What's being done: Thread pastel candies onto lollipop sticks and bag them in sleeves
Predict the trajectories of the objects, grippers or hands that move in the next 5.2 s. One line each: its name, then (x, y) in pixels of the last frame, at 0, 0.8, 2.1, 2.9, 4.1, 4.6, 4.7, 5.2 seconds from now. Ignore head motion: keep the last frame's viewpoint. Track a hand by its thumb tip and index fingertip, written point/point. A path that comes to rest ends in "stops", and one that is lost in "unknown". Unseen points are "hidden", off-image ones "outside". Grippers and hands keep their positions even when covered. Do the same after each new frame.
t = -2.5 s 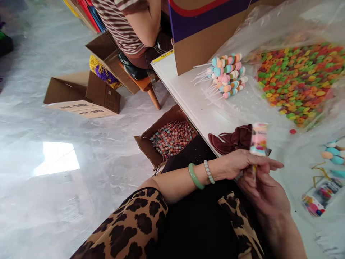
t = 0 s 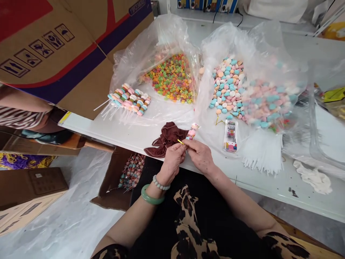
candy skewer in printed sleeve: (191, 133) (184, 205) (122, 183) hidden hidden hidden hidden hidden
pastel candy skewer: hidden hidden hidden hidden (143, 109) (149, 106) (147, 107) (156, 111)
clear printed candy sleeve: (231, 136) (231, 136) (230, 135) (189, 134) (121, 132) (115, 126) (114, 123) (119, 118)
left hand: (189, 144)/(184, 152) (178, 176)/(168, 175) (130, 181)/(128, 175) (193, 132)/(193, 134) (122, 129)/(126, 131) (115, 120)/(123, 125) (116, 117)/(122, 123) (121, 114)/(123, 118)
right hand: (189, 148)/(183, 143) (181, 176)/(182, 179) (232, 137)/(238, 134) (193, 139)/(196, 135) (149, 116)/(154, 119) (159, 112)/(159, 117) (161, 111)/(162, 116) (168, 115)/(170, 120)

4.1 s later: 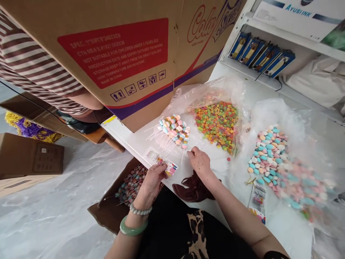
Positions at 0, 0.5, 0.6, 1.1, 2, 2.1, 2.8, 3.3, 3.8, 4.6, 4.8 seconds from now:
pastel candy skewer: (183, 142) (192, 144) (194, 148) (202, 157) (188, 131) (188, 131) (205, 146) (204, 157) (203, 162) (199, 162) (198, 165)
clear printed candy sleeve: (162, 163) (165, 161) (167, 158) (172, 152) (169, 147) (167, 151) (201, 147) (204, 149) (201, 156) (193, 152) (191, 155)
left hand: (168, 165)/(168, 165) (170, 159)/(169, 160) (172, 157)/(170, 159) (173, 151)/(171, 152) (175, 161)/(171, 155) (176, 161)/(171, 158) (193, 151)/(195, 145) (198, 152)/(196, 149) (199, 153)/(195, 153) (197, 154)/(195, 155) (196, 157)/(194, 156)
right hand: (188, 153)/(189, 155) (201, 155)/(198, 159) (207, 160)/(205, 162) (215, 168)/(213, 171) (189, 128)/(188, 129) (190, 128)/(189, 129) (214, 152)/(211, 154) (217, 168)/(214, 169) (213, 172)/(210, 172) (208, 169)/(205, 172) (206, 170)/(203, 174)

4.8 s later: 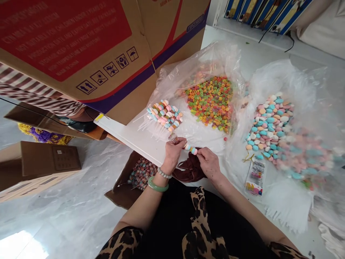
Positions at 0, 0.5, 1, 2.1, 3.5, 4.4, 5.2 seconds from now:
pastel candy skewer: (191, 149) (187, 147) (189, 146) (187, 149) (187, 150) (183, 149) (189, 140)
clear printed candy sleeve: (175, 140) (173, 148) (177, 146) (168, 144) (169, 146) (167, 144) (181, 149)
left hand: (187, 141)/(186, 141) (179, 138)/(180, 139) (175, 135)/(182, 136) (175, 138)/(174, 138) (180, 142)/(180, 142) (177, 140)/(179, 142) (182, 140)/(188, 137)
right hand: (199, 153)/(197, 157) (196, 154)/(195, 156) (196, 154)/(196, 155) (195, 156)/(195, 158) (194, 157)/(194, 159) (186, 158)/(188, 160) (190, 153)/(192, 151)

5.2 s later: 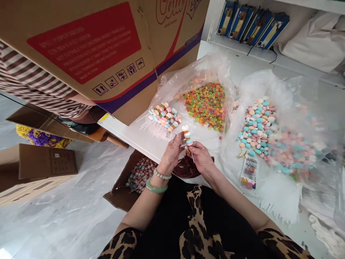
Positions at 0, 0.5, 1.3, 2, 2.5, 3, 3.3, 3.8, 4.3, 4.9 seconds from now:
pastel candy skewer: (187, 136) (196, 137) (196, 133) (190, 145) (186, 135) (200, 131) (188, 144) (190, 143) (186, 145) (183, 145)
clear printed candy sleeve: (180, 144) (182, 143) (180, 139) (170, 137) (170, 137) (173, 140) (170, 138) (170, 137) (169, 135) (177, 135)
left hand: (181, 135)/(186, 133) (181, 138)/(180, 143) (181, 138)/(180, 141) (169, 133)/(170, 136) (181, 139)/(181, 141) (172, 137)/(174, 139) (170, 134)/(174, 136) (170, 134)/(171, 138) (172, 134)/(172, 135) (184, 142)/(185, 142)
right hand: (189, 147)/(190, 146) (195, 149)/(196, 148) (200, 146)/(200, 146) (200, 153)/(198, 155) (192, 146)/(193, 147) (204, 144)/(204, 144) (198, 151)/(196, 153) (199, 151)/(196, 153) (197, 152)/(193, 154) (190, 155)/(192, 155)

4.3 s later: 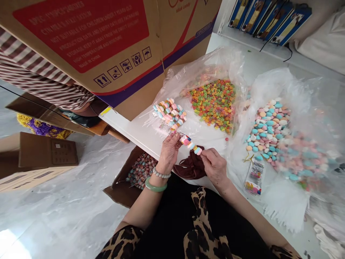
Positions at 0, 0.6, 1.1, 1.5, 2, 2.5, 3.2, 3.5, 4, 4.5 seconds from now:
pastel candy skewer: (192, 146) (189, 145) (192, 139) (189, 143) (189, 143) (191, 142) (190, 143) (186, 135) (184, 130) (180, 133)
clear printed candy sleeve: (175, 135) (182, 134) (188, 131) (186, 138) (183, 137) (186, 138) (186, 138) (184, 132) (183, 129) (179, 132)
left hand: (178, 133)/(177, 135) (190, 143)/(190, 143) (195, 144)/(194, 141) (182, 129)/(184, 130) (179, 131)/(179, 130) (185, 136)/(187, 135) (186, 136)/(187, 135) (192, 139)/(191, 138) (187, 135)/(189, 137) (186, 134)/(189, 136)
right hand: (203, 155)/(199, 156) (196, 157)/(197, 156) (197, 149)/(197, 151) (197, 152)/(198, 153) (197, 152)/(199, 153) (199, 151)/(197, 153) (195, 151)/(197, 152) (193, 148)/(194, 149) (194, 148)/(194, 151) (192, 148)/(192, 151)

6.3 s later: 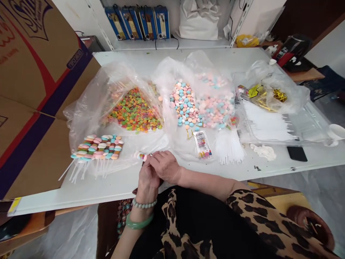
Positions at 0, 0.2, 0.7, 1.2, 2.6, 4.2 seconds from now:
pastel candy skewer: (142, 156) (143, 157) (165, 144) (148, 147) (163, 178) hidden
clear printed candy sleeve: (141, 156) (141, 157) (166, 142) (149, 146) (164, 177) hidden
right hand: (151, 163)/(149, 164) (156, 158)/(156, 166) (159, 150)/(161, 148) (188, 133)/(189, 136) (153, 184)/(151, 184) (203, 141)/(207, 138)

